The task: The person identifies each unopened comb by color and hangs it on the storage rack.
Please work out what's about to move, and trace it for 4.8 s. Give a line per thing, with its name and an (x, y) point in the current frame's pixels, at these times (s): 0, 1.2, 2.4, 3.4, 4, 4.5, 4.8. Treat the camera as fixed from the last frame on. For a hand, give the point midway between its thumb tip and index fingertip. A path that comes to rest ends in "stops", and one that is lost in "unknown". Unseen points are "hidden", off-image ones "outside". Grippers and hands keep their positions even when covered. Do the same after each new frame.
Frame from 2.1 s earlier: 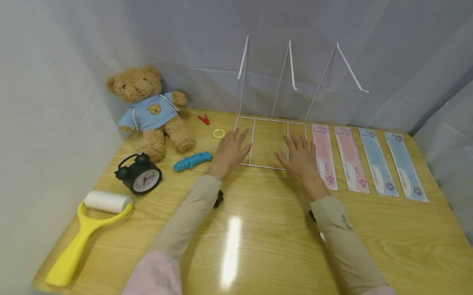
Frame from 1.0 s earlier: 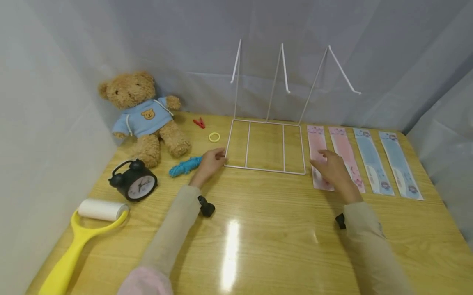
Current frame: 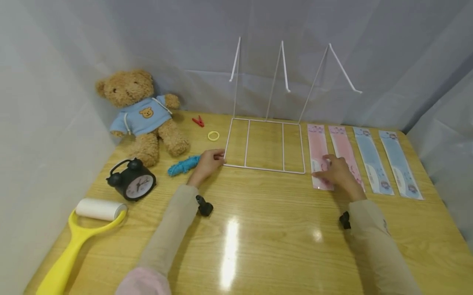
pink comb in plastic packaging: (319, 157) (320, 156) (314, 147) (292, 144) (289, 141) stops
right hand: (309, 164) (312, 162) (309, 159) (286, 168) (282, 165) stops

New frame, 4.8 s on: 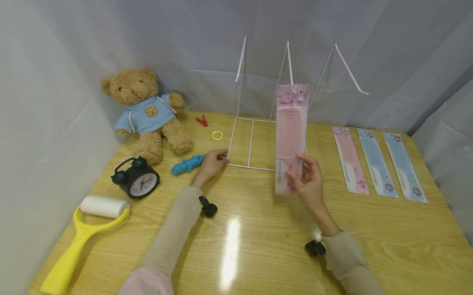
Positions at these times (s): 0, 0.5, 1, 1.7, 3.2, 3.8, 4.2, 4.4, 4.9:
pink comb in plastic packaging: (291, 140) (291, 131) (288, 120) (290, 110) (285, 107) (279, 104) stops
right hand: (283, 163) (283, 154) (282, 140) (280, 131) (285, 135) (292, 141) (308, 146) (314, 149) (329, 157)

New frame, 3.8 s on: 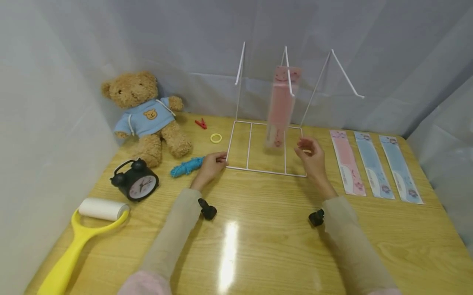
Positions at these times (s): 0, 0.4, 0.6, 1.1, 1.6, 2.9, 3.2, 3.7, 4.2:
right hand: (290, 144) (306, 149) (312, 152) (327, 160) (339, 164) (335, 169) (335, 169) (338, 167) (341, 162)

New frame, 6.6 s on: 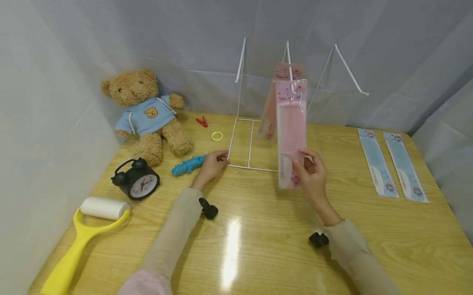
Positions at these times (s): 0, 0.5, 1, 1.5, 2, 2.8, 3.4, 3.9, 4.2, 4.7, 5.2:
pink comb in plastic packaging: (292, 135) (286, 125) (283, 121) (283, 119) (279, 116) stops
right hand: (287, 155) (280, 145) (276, 142) (277, 142) (280, 146) (322, 146) (348, 157) (364, 165) (366, 167) stops

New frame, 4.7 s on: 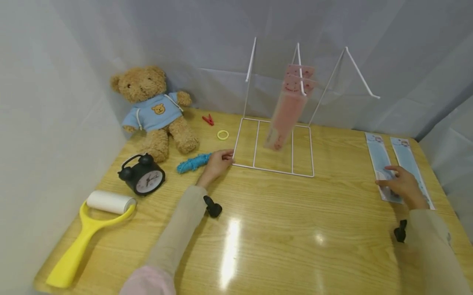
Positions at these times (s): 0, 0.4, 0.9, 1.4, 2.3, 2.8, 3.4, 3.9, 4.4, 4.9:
blue comb in plastic packaging: (383, 166) (384, 167) (382, 167) (383, 160) (383, 148) (368, 150) (353, 141) (346, 127) (341, 113) (339, 110)
right hand: (370, 172) (370, 174) (371, 175) (374, 166) (363, 174) (349, 175) (337, 165) (331, 150) (325, 135) (326, 135)

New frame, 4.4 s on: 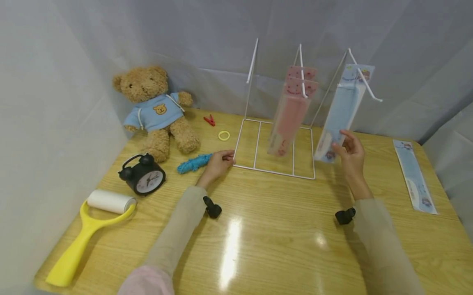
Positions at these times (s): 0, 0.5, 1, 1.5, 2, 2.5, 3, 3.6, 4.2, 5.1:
blue comb in plastic packaging: (342, 116) (341, 112) (336, 104) stops
right hand: (326, 137) (328, 137) (334, 141) (359, 154) (387, 169) (399, 174) (404, 185) (406, 188) (410, 190) (415, 188)

